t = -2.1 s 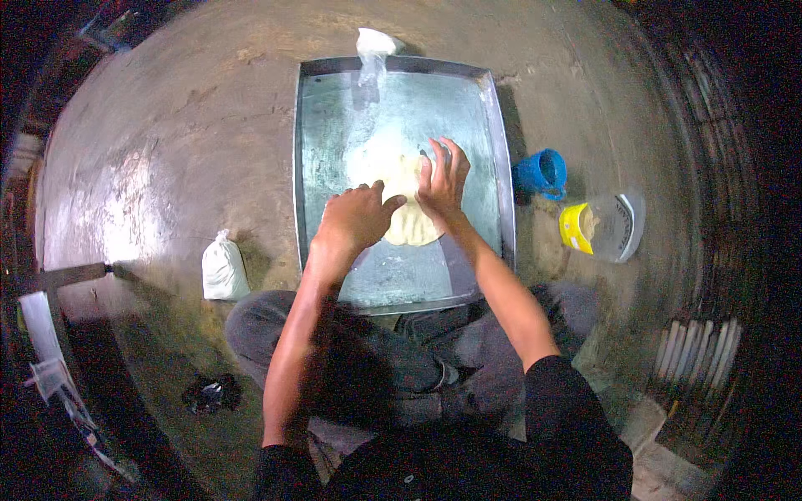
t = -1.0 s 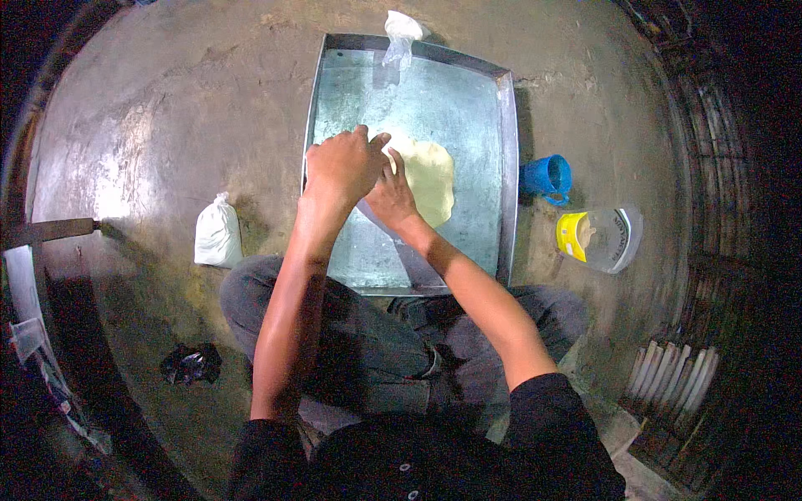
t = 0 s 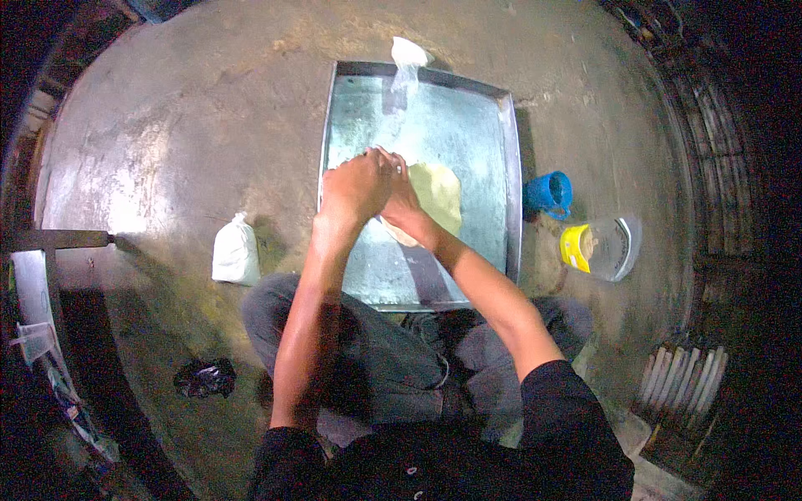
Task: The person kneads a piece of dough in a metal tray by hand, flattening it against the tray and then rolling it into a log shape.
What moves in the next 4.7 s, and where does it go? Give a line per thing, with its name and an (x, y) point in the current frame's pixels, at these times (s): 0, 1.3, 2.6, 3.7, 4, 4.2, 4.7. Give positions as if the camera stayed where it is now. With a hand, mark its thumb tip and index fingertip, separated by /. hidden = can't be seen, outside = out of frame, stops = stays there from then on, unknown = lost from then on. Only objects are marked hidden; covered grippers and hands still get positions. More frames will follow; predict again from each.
left hand: (389, 166)/(372, 168) (383, 172)/(373, 163) (386, 170)/(370, 167) (385, 181)/(375, 171) (387, 178)/(378, 167) (388, 178)/(375, 174) (397, 182)/(381, 179)
right hand: (369, 182)/(363, 158) (400, 146)/(400, 117) (404, 139)/(396, 116) (403, 128)/(394, 105) (382, 140)/(368, 117) (389, 132)/(374, 112) (415, 137)/(406, 114)

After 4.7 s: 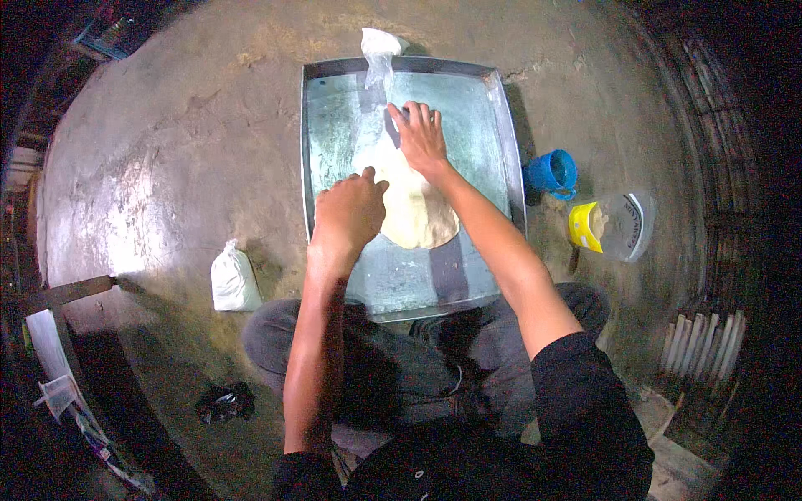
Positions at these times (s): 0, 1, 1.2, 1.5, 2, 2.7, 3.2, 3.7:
left hand: (386, 184)/(370, 182) (391, 191)/(378, 184) (394, 193)/(381, 190) (391, 192)/(377, 188) (394, 194)/(379, 191) (386, 199)/(384, 191) (401, 188)/(386, 184) (399, 184)/(383, 180)
right hand: (405, 128)/(391, 106) (396, 123)/(392, 102) (391, 120)/(387, 98) (397, 105)/(405, 86) (437, 101)/(449, 83) (438, 113)/(449, 96) (452, 142)/(461, 123) (444, 138)/(453, 118)

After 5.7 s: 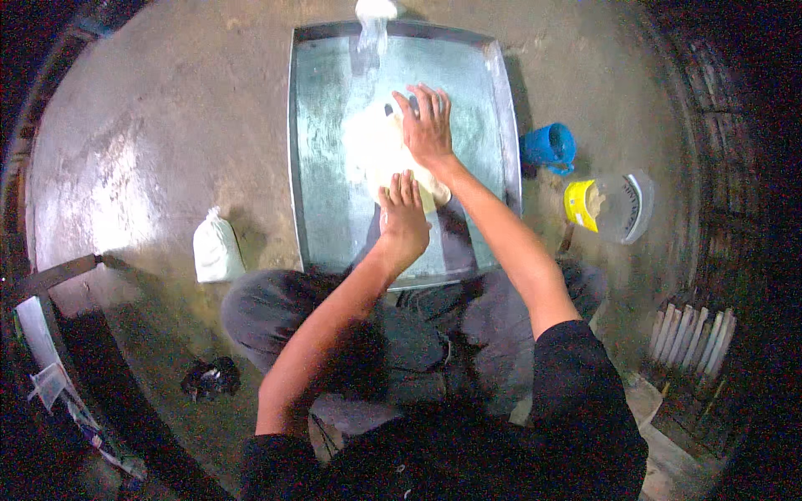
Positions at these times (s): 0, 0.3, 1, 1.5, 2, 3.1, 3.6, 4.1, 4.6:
left hand: (424, 223)/(406, 181) (436, 223)/(409, 224) (399, 180)/(381, 172) (400, 176)/(381, 157) (400, 185)/(380, 165) (405, 186)/(389, 167) (411, 191)/(392, 182) (397, 171)/(378, 153) (402, 169)/(385, 151)
right hand: (397, 117)/(396, 93) (393, 125)/(389, 104) (404, 127)/(421, 98) (455, 109)/(470, 87) (399, 153)/(424, 109) (447, 105)/(457, 84) (421, 106)/(424, 85) (410, 130)/(398, 109) (422, 125)/(408, 102)

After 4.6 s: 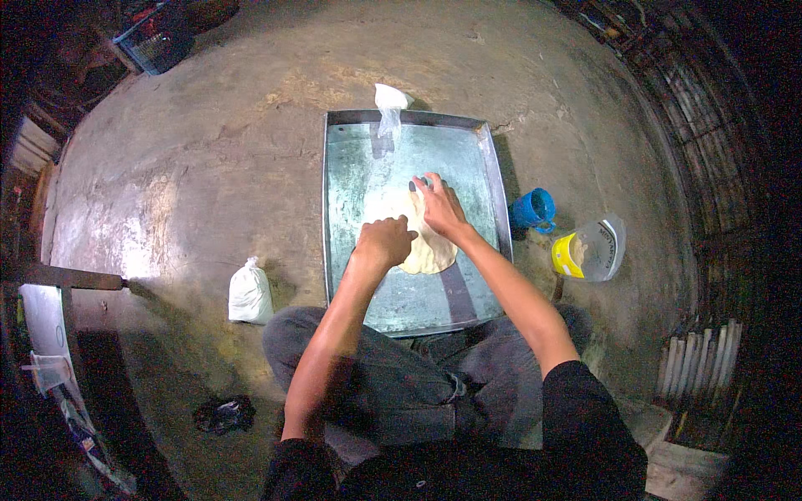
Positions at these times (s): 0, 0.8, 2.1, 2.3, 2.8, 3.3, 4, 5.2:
pale dough: (415, 229) (418, 229) (417, 226) (414, 225) (415, 224) (415, 224) (414, 221) (439, 219)
left hand: (413, 236)/(398, 222) (402, 268)/(398, 247) (409, 267)/(410, 253) (406, 268)/(409, 253) (404, 266)/(406, 255) (402, 265)/(405, 254) (401, 256)/(406, 235) (430, 214)/(432, 205)
right hand: (428, 201)/(417, 181) (419, 274)/(419, 244) (416, 264)/(419, 248) (416, 263)/(419, 250) (415, 265)/(419, 252) (413, 266)/(418, 249) (418, 259)/(413, 248) (455, 214)/(447, 206)

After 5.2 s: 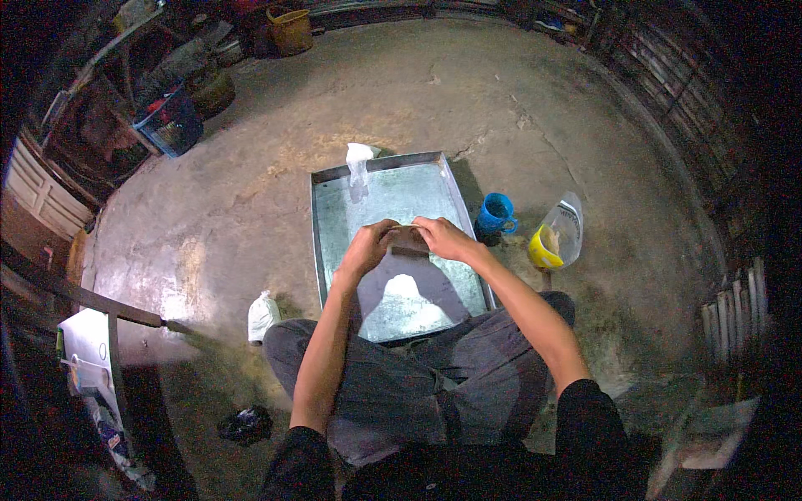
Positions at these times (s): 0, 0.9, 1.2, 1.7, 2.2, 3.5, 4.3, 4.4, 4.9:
pale dough: (406, 239) (401, 262) (403, 265) (405, 270) (408, 269) (408, 266) (408, 269) (408, 269) (399, 264)
left hand: (394, 235)/(397, 228) (379, 236)/(371, 222) (381, 251)/(373, 245) (337, 229)/(325, 223) (342, 234)/(334, 227) (350, 233)/(345, 228) (358, 235)/(355, 234) stops
right hand: (420, 232)/(413, 228) (408, 225)/(408, 219) (410, 228)/(405, 213) (391, 235)/(378, 218) (384, 230)/(371, 219) (377, 201)/(371, 189) (376, 213)/(366, 198) (375, 210)/(366, 197) (357, 228)/(349, 214)

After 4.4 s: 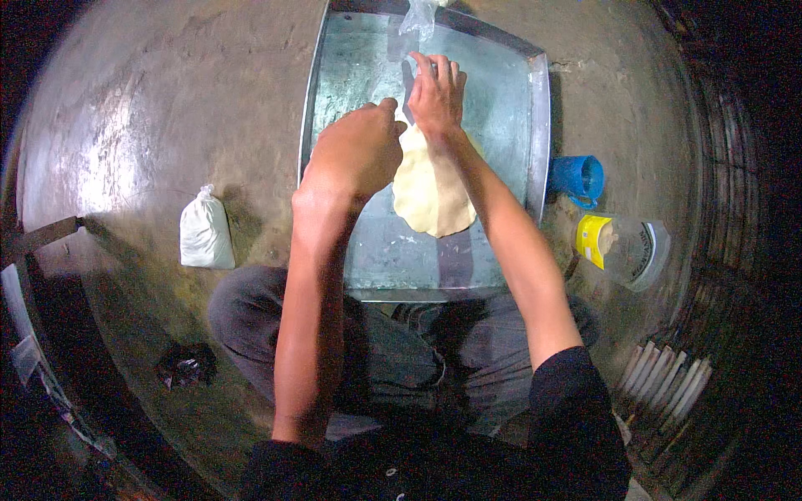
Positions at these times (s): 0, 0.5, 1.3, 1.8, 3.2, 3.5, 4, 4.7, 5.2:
left hand: (395, 126)/(386, 116) (386, 133)/(381, 114) (390, 127)/(381, 109) (391, 116)/(383, 103) (392, 106)/(385, 92) (385, 96)/(384, 74) (398, 96)/(383, 93) (389, 85)/(378, 71) (383, 90)/(379, 67)
right hand: (417, 76)/(412, 52) (383, 96)/(379, 71) (384, 108)/(377, 78) (385, 85)/(383, 60) (366, 106)/(363, 82) (382, 99)/(375, 76) (355, 157)/(351, 133) (381, 148)/(378, 122) (345, 167)/(345, 152)

